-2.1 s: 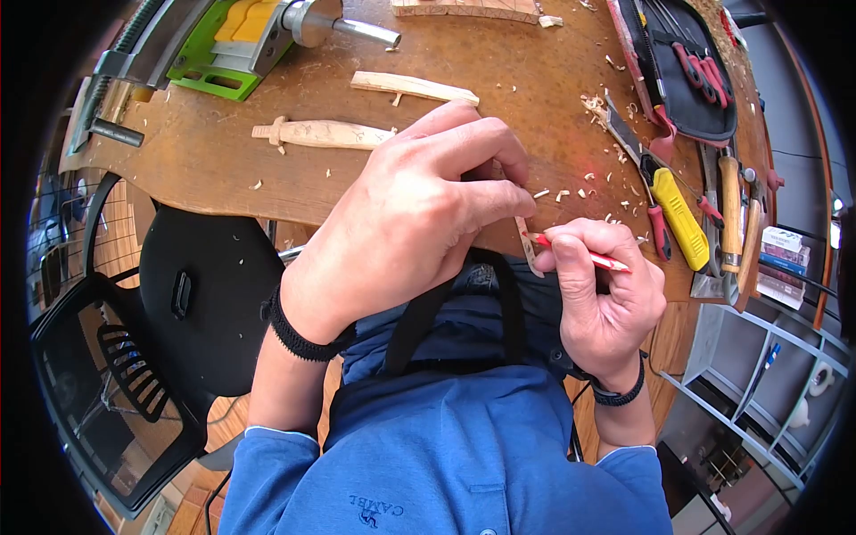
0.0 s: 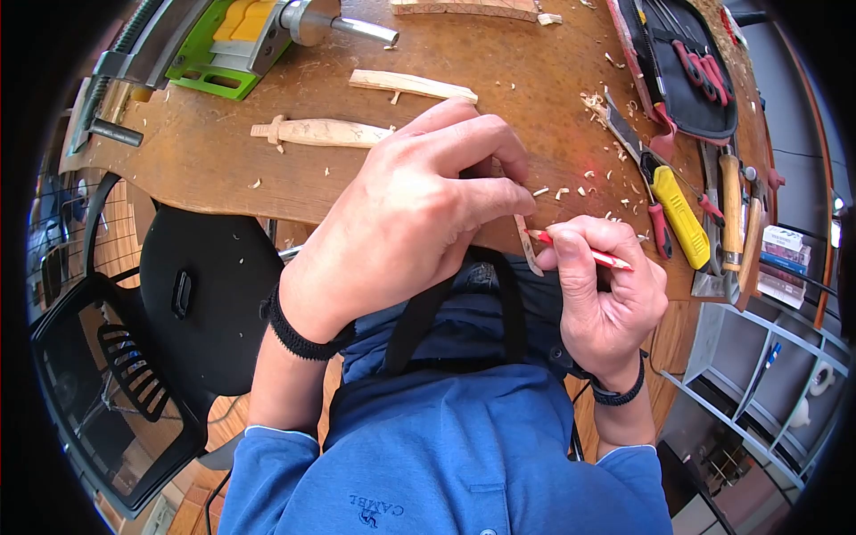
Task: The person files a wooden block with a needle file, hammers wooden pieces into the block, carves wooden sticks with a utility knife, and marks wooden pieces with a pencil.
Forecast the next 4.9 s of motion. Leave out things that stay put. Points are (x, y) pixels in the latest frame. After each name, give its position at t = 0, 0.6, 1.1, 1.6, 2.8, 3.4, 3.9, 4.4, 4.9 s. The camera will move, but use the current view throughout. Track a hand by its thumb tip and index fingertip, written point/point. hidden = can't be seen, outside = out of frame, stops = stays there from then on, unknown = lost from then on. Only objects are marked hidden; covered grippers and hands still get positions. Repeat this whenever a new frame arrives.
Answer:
red pencil: (583, 250) (647, 229) (619, 190) hidden (618, 193) (616, 191) (621, 190) (622, 204) (622, 204)
needle file with pink handle: (701, 202) (701, 202) (701, 202) (701, 202) (701, 202) (701, 202) (701, 202) (701, 202) (733, 188)
left hand: (482, 211)/(526, 201) (485, 199)/(548, 190) outside unknown
right hand: (553, 235)/(558, 232) (635, 223)/(640, 210) (607, 220)/(623, 190) unknown

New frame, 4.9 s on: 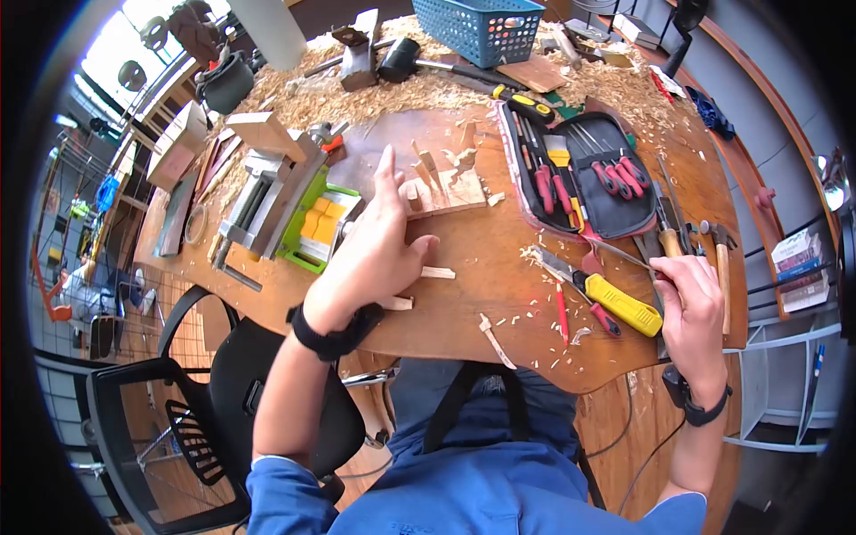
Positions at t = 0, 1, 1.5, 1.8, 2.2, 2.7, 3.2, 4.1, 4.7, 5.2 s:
wooden block with upright carvings: (441, 194) (456, 246) (451, 245) (453, 246) (453, 245) (456, 248) (454, 246) (445, 246) (445, 242) (458, 244)
needle file with pink handle: (645, 265) (557, 298) (495, 244) (477, 241) (456, 230) (473, 237) (469, 239) (460, 242) (481, 161) (474, 209)
left hand: (425, 239)/(383, 147) (416, 260)/(413, 169) (449, 328)/(454, 280) (458, 320)/(446, 266) (454, 316)/(444, 268) (451, 318)/(448, 265) (449, 313)/(446, 267) (426, 271)/(404, 238) (437, 278)/(421, 215) (432, 265)/(434, 236)
right hand: (661, 286)/(656, 265) (601, 317)/(574, 295) (541, 254)/(520, 234) (515, 243)/(501, 226) (493, 249)/(482, 233) (516, 245)/(487, 232) (509, 251)/(483, 232) (453, 207)/(472, 194) (436, 190)/(429, 176) (486, 255)/(488, 246)

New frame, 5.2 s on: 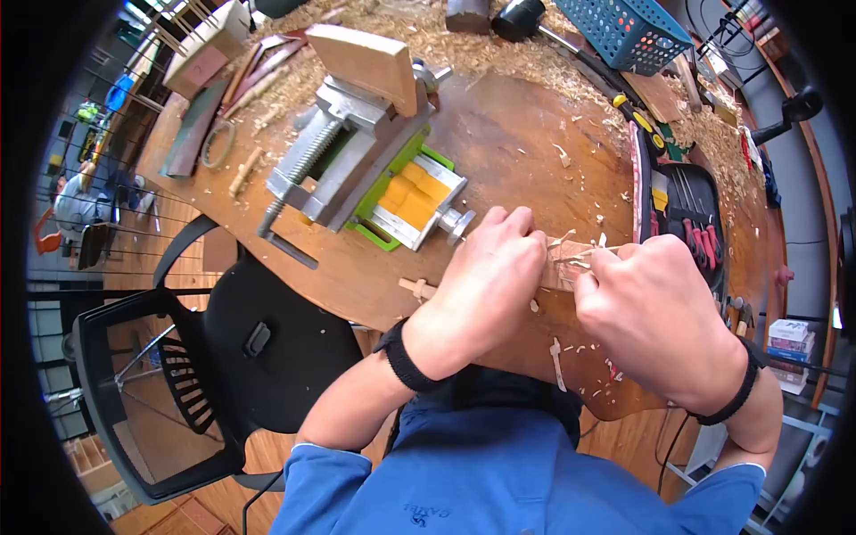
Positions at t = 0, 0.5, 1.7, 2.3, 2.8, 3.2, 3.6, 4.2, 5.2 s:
small curved wooden sword: (558, 365) (558, 365) (558, 365) (558, 365) (558, 365) (558, 365) (558, 365) (558, 368) (583, 379)
needle file with pink handle: (619, 258) (600, 293) (604, 301) (583, 281) (564, 257) (616, 294) (663, 332) (609, 294) (609, 303)
left hand: (522, 277)/(533, 247) (523, 268)/(526, 255) (526, 269)/(531, 244) (523, 267)/(525, 269) (529, 269)/(527, 271) (537, 270)/(532, 271) (527, 280)/(527, 258) (545, 360)/(569, 341) (584, 391)/(599, 382)
right hand: (607, 312)/(612, 305) (614, 318)/(624, 306) (614, 316)/(602, 282) (615, 317)/(624, 301) (602, 328)/(622, 320) (602, 315)/(633, 308) (704, 357)/(717, 361) (646, 332)/(649, 330) (600, 395)/(605, 385)

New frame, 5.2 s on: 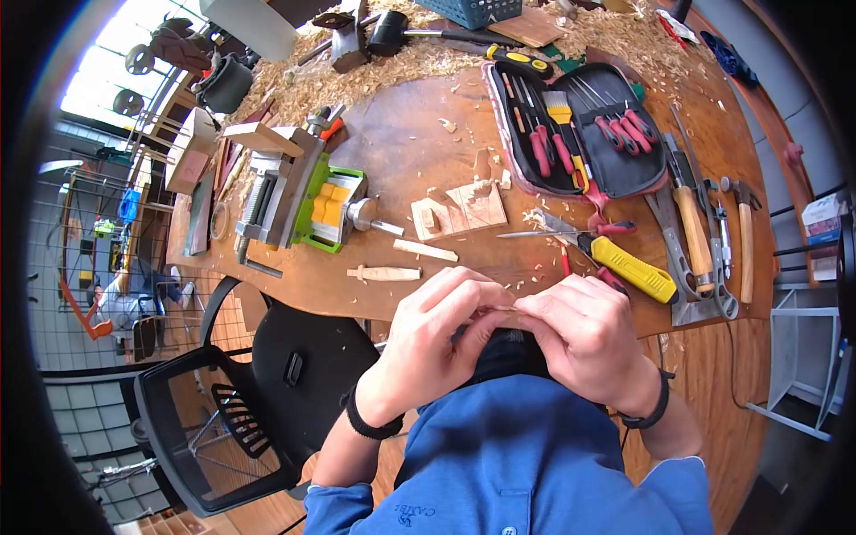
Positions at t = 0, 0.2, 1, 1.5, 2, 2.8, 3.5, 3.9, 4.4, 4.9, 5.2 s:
small curved wooden sword: (510, 309) (512, 299) (468, 208) (484, 212) (478, 214) (484, 212) (481, 213) hidden hidden hidden hidden
wooden block with upright carvings: (459, 213) (459, 213) (451, 208) (458, 208) (457, 208) (455, 209) (456, 208) (439, 166) (428, 143) stops
left hand: (500, 317)/(502, 301) (507, 307)/(507, 287) (427, 238)/(417, 205) (426, 230)/(424, 209) (426, 230)/(425, 209) (427, 232)/(424, 209) (429, 232)/(410, 164) (409, 188)/(386, 126) (406, 205)/(361, 127) (464, 296)/(466, 333) (419, 337)/(429, 357)
right hand: (531, 321)/(526, 307) (511, 315)/(512, 302) (476, 210)/(471, 202) (492, 215)/(483, 202) (488, 212)/(479, 202) (496, 214)/(492, 199) (531, 275)/(549, 269) (533, 308)/(550, 293) (561, 315)/(579, 301) (520, 316)/(536, 324) (561, 316)/(541, 331)

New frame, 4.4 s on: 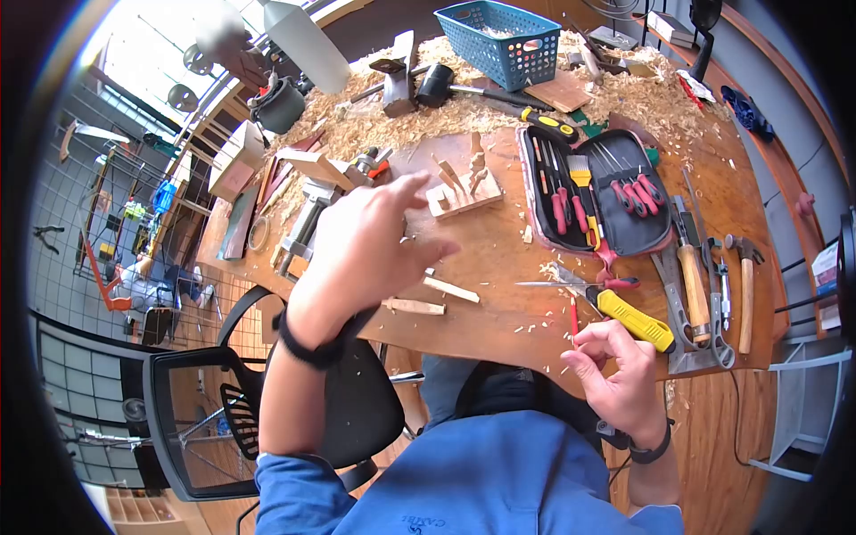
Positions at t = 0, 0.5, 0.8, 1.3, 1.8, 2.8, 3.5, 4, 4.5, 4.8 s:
broad wooden dagger with crossguard: (412, 306) (412, 306) (412, 306) (412, 301) (422, 305) (428, 300) (463, 332) (491, 327) (492, 339) (475, 335)
yellow utility knife: (619, 310) (619, 310) (619, 310) (619, 310) (619, 310) (619, 310) (604, 305) (614, 302) (629, 301) (658, 314)
left hand: (441, 247)/(411, 175) (482, 330)/(480, 362) (439, 360)/(445, 379) (381, 316)/(378, 293) (405, 315)/(405, 293) (413, 311)/(414, 301) (441, 331)/(464, 301) (471, 344)/(488, 312) (487, 351)/(493, 316) (478, 345)/(490, 320)
right hand: (564, 354)/(580, 342) (528, 352)/(542, 361) (564, 355)/(545, 366) (570, 334)/(565, 336) (579, 330)/(577, 333) (576, 331)/(574, 332) (601, 327)/(605, 319) (619, 321)/(616, 293) (653, 314)/(626, 283) (678, 318)/(659, 299)

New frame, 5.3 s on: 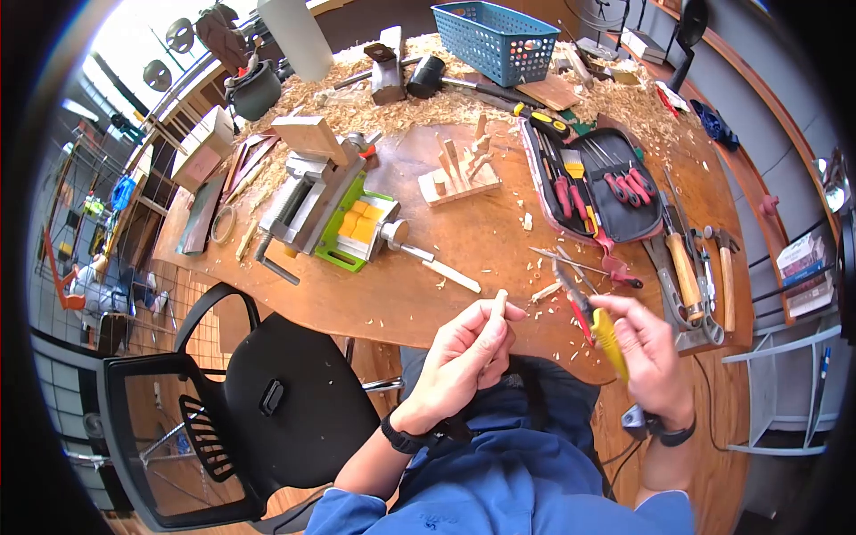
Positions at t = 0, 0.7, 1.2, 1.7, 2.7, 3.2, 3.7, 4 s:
broad wooden dagger with crossguard: (496, 318) (494, 341) (493, 347) (488, 347) (493, 339) (489, 341) (493, 343) (496, 344)
yellow utility knife: (602, 328) (553, 346) (549, 347) (542, 348) (542, 345) (540, 344) (538, 346) (538, 351)
left hand: (497, 319)/(524, 314) (516, 347)/(517, 298) (520, 355)/(517, 317) (517, 350)/(508, 337) (522, 345)/(510, 316) (520, 341)/(503, 334) (519, 347)/(515, 312) (527, 352)/(520, 325)
right hand: (618, 321)/(596, 306) (549, 363)/(550, 303) (534, 368)/(551, 302) (529, 370)/(543, 308) (527, 365)/(544, 306) (525, 362)/(543, 304) (525, 365)/(543, 306) (524, 371)/(541, 313)

